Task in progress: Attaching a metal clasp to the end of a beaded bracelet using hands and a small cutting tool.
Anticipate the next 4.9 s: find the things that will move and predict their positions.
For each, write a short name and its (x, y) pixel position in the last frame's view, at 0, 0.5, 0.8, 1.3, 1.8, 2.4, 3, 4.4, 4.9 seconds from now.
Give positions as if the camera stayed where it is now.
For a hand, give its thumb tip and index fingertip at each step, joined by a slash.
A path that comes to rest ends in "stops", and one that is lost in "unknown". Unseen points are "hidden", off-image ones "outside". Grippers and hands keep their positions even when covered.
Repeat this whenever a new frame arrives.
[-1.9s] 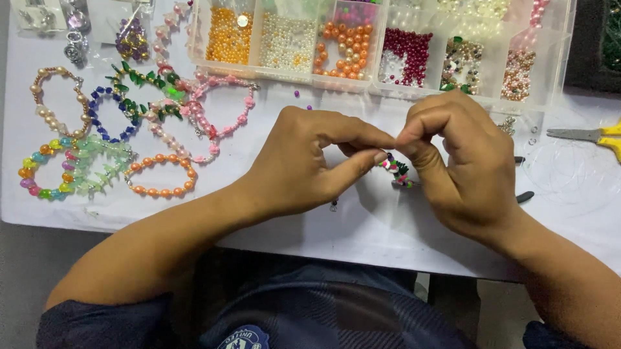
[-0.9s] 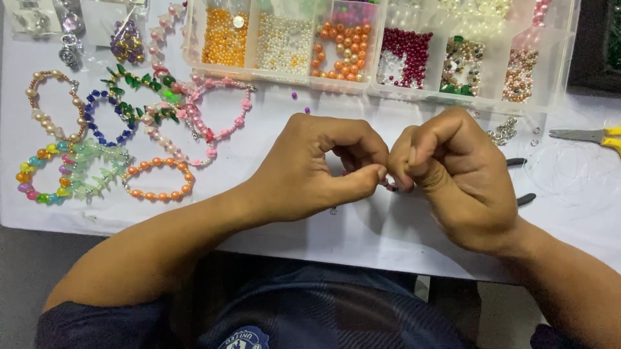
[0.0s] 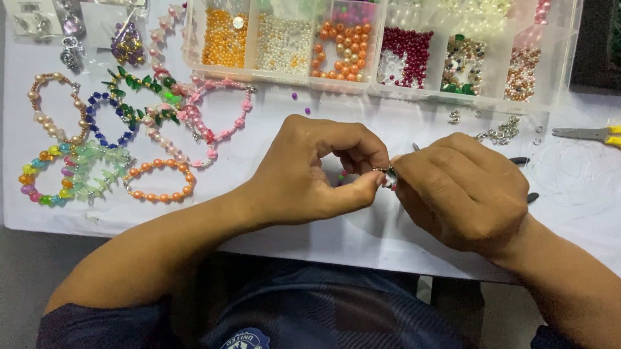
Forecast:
multicolored beaded bracelet: (386, 177) (388, 178) (394, 177) (381, 174) (373, 172) (371, 181) (370, 185) (382, 174) (365, 163)
silver nail clipper: (416, 148) (416, 148) (416, 148) (416, 148) (426, 178) (449, 150) (449, 151) (482, 188) (426, 193)
left hand: (375, 179)/(380, 176) (390, 175)/(381, 173) (386, 162)/(388, 164) (390, 160)/(385, 154) (385, 155)/(384, 148) (391, 173)/(393, 165) (392, 175)/(395, 168) (389, 156)/(388, 153) (359, 130)/(349, 124)
right hand: (399, 176)/(402, 168) (389, 171)/(401, 162) (415, 155)/(413, 157) (472, 127)/(469, 131) (425, 191)/(427, 179) (459, 166)/(454, 86) (461, 163)/(454, 89) (473, 212)/(474, 128) (411, 192)/(415, 137)

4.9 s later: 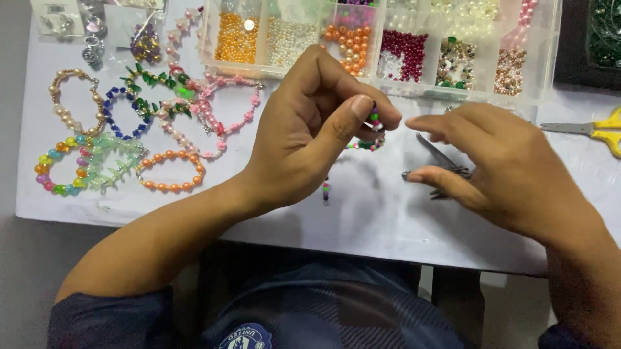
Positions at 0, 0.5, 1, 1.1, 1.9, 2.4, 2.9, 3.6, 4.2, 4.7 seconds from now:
multicolored beaded bracelet: (371, 136) (338, 112) (345, 103) (338, 103) (346, 120) (360, 137) (374, 142) (371, 141) (367, 139) (366, 144)
left hand: (366, 104)/(356, 102) (242, 44)/(251, 21) (220, 81)/(213, 80) (217, 75)/(214, 75) (269, 109)/(263, 99) (350, 114)/(342, 104) (370, 151)/(357, 121) (371, 147)/(377, 129) (362, 126)/(367, 128) (361, 127)/(366, 134)
right hand: (412, 178)/(414, 126) (372, 137)/(360, 150) (416, 115)/(407, 111) (424, 111)/(408, 93) (427, 106)/(441, 90) (428, 114)/(401, 118) (387, 146)/(383, 132) (382, 133)/(382, 136) (397, 124)/(386, 102) (394, 131)/(393, 126)

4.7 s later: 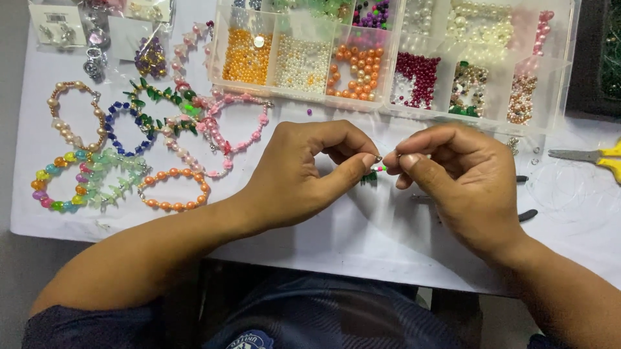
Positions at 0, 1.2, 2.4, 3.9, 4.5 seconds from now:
multicolored beaded bracelet: (375, 172) (385, 157) (401, 153) (396, 159) (390, 167)
left hand: (372, 158)/(376, 163) (376, 169)/(378, 169) (381, 183)/(381, 176) (381, 184)/(378, 181) (382, 175)/(376, 175)
right hand: (403, 158)/(401, 152) (389, 167)/(389, 165) (404, 172)/(392, 177) (396, 172)/(394, 176) (408, 165)/(413, 161)

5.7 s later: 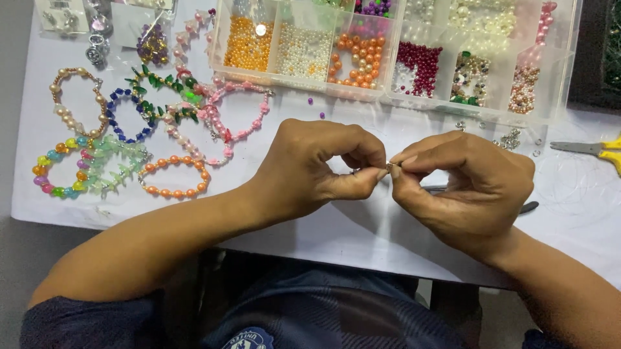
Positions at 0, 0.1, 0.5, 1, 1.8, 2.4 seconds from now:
multicolored beaded bracelet: (389, 168) (389, 168) (382, 164) (372, 181) (425, 152) (419, 147)
left hand: (383, 170)/(377, 168) (383, 171)/(380, 168) (383, 147)/(387, 135) (390, 158)/(381, 128) (385, 188)/(396, 147) (369, 158)/(374, 141)
right hand: (390, 163)/(409, 164) (388, 163)/(408, 163) (398, 154)/(410, 140) (396, 162)/(395, 164) (505, 112)/(479, 130) (511, 107)/(484, 131)

